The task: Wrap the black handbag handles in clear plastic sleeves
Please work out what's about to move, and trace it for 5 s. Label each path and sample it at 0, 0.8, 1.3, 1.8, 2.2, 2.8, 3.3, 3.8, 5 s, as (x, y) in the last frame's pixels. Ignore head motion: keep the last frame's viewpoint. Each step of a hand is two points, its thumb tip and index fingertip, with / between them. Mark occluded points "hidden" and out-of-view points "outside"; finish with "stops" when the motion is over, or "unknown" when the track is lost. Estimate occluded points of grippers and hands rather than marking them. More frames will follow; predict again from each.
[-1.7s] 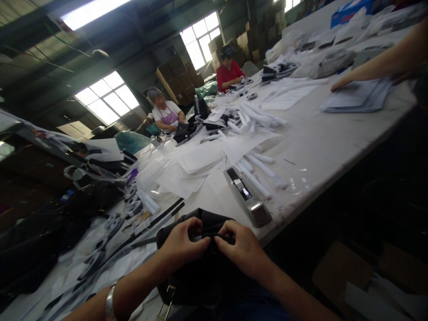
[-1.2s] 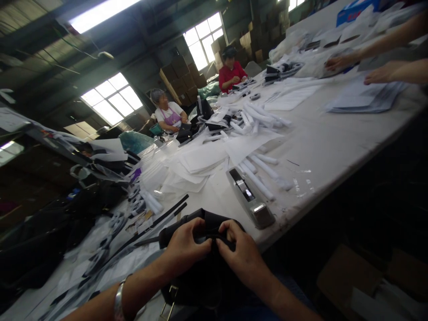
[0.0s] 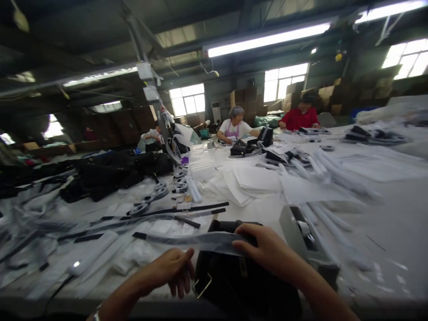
black handbag: (241, 278) (197, 253) (196, 285) (220, 273) (228, 276) (219, 267) (219, 268) (223, 268) (236, 264)
clear plastic sleeve: (197, 242) (209, 180) (282, 178) (343, 251) (314, 262) (306, 240) (317, 244) (311, 237) (292, 189)
left hand: (196, 243)/(196, 273) (206, 163)/(214, 163) (298, 179)/(310, 183) (215, 216)/(221, 217) (198, 276)/(203, 257) (187, 236)/(190, 222) (209, 235)/(215, 228) (232, 233)/(236, 217) (250, 229)/(251, 212)
right hand: (235, 241)/(234, 237) (146, 91)/(148, 128) outside (280, 112)/(250, 139) (221, 225)/(224, 239) (199, 240)/(199, 252) (211, 217)/(211, 210) (228, 181)/(212, 189) (293, 181)/(289, 183)

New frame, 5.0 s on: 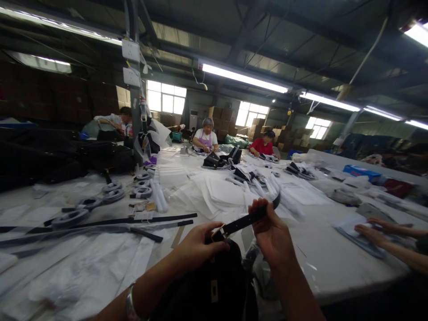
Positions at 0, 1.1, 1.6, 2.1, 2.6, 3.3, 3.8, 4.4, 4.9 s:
black handbag: (213, 287) (211, 284) (214, 283) (212, 285) (214, 287) (219, 279) (217, 271) (228, 275) (215, 281)
clear plastic sleeve: (267, 210) (242, 256) hidden hidden hidden hidden hidden hidden hidden
left hand: (230, 246)/(229, 228) (229, 246)/(227, 221) (225, 231)/(223, 234) (225, 232)/(222, 241) (226, 233)/(221, 241) (224, 233)/(219, 239) (225, 234)/(219, 236) (226, 236)/(221, 240) (223, 232)/(220, 239)
right hand: (269, 203)/(266, 204) (250, 217)/(243, 215) (236, 226)/(231, 220) (246, 225)/(235, 222) (233, 232)/(227, 223) (228, 236)/(222, 226) (228, 236)/(219, 222) (246, 221)/(234, 219) (230, 230)/(222, 223)

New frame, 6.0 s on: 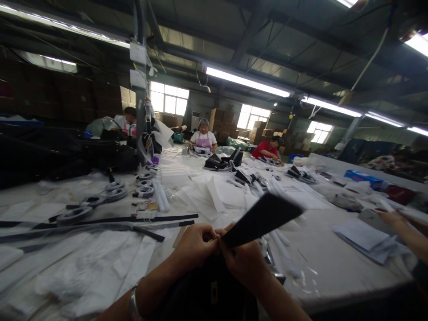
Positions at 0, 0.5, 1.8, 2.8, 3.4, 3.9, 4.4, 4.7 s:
black handbag: (213, 290) (211, 288) (203, 297) outside (213, 304) (212, 303) (210, 310) (209, 308)
clear plastic sleeve: hidden (294, 254) (259, 248) (265, 282) (260, 272) (260, 260) (263, 265) (236, 232)
left hand: (221, 240)/(216, 246) (222, 235)/(217, 242) (218, 232)/(212, 224) (210, 255)/(213, 231) (219, 253)/(220, 241) (214, 266)/(217, 243) (210, 259)/(210, 244) (206, 257)/(205, 243)

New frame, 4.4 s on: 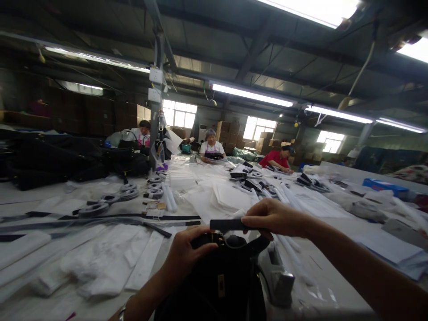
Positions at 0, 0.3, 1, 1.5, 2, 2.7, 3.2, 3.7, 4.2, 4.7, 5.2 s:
black handbag: (214, 284) (213, 283) (209, 287) (210, 291) (212, 291) (213, 290) (209, 296) (211, 298) (214, 299) (213, 292) (206, 297)
clear plastic sleeve: (264, 245) (238, 217) (231, 219) (226, 221) hidden hidden (225, 223) (252, 216) (260, 208) (264, 204) (272, 213)
left hand: (215, 243)/(214, 231) (211, 240)/(210, 228) (211, 238)/(209, 226) (208, 238)/(207, 226) (214, 245)/(210, 227) (164, 238)/(161, 227) (149, 253)/(151, 242) (203, 241)/(207, 232) (209, 246)/(212, 236) (198, 251)/(205, 232) (180, 247)/(186, 237)
right hand: (243, 220)/(249, 234) (241, 227)/(251, 240) (229, 225)/(230, 231) (236, 219)/(241, 228) (214, 241)/(213, 233) (218, 243)/(214, 231) (212, 235)/(203, 224) (229, 236)/(223, 242) (230, 215)/(227, 214) (228, 213)/(226, 214) (217, 238)/(211, 234)

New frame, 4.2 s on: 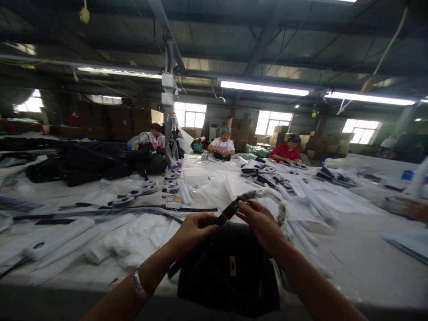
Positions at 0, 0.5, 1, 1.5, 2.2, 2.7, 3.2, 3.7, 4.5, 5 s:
black handbag: (227, 269) (226, 266) (221, 269) (217, 270) (218, 271) (218, 274) (217, 272) (216, 273) (222, 267) (232, 270)
clear plastic sleeve: (269, 194) (273, 192) (281, 200) (276, 199) (277, 202) (277, 204) (275, 204) (278, 207) (276, 201) (284, 203)
left hand: (221, 227)/(224, 220) (213, 233)/(218, 217) (197, 229)/(202, 222) (197, 242)/(199, 238) (202, 235)/(204, 237) (203, 235)/(203, 237) (199, 238)/(202, 238) (201, 240)/(203, 238) (210, 216)/(216, 210) (236, 216)/(238, 219)
right hand: (240, 201)/(238, 201) (239, 200)/(237, 202) (229, 221)/(223, 219) (200, 241)/(199, 240) (205, 241)/(202, 236) (203, 239)/(202, 238) (203, 241)/(201, 238) (204, 242)/(204, 243) (228, 221)/(223, 212) (252, 213)/(243, 210)

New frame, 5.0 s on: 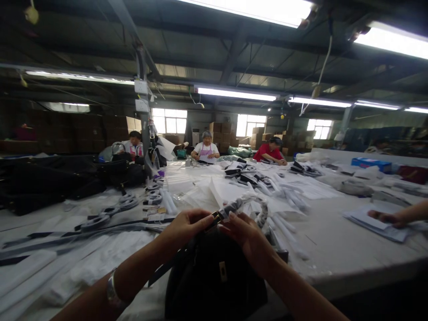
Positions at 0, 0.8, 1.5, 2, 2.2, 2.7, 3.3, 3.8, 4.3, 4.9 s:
black handbag: (215, 275) (210, 282) (216, 281) (220, 277) (220, 278) (218, 281) (217, 280) (215, 278) (209, 259) (211, 255)
clear plastic sleeve: (257, 200) (252, 201) (248, 193) (248, 192) (251, 193) (247, 190) (240, 193) (232, 188) (214, 177) (215, 184)
left hand: (216, 218)/(219, 221) (217, 229)/(214, 214) (224, 209)/(227, 219) (217, 227)/(218, 230) (218, 218)/(221, 219) (216, 228)/(219, 230) (201, 242)/(204, 234) (193, 249)/(197, 239) (198, 230)/(202, 214) (196, 198)/(207, 200)
right hand: (231, 213)/(223, 212) (218, 224)/(207, 225) (202, 231)/(195, 240) (202, 235)/(196, 232) (197, 240)/(193, 242) (200, 237)/(196, 242) (224, 202)/(218, 201) (238, 173)/(225, 180) (219, 158)/(203, 172) (219, 201)/(221, 193)

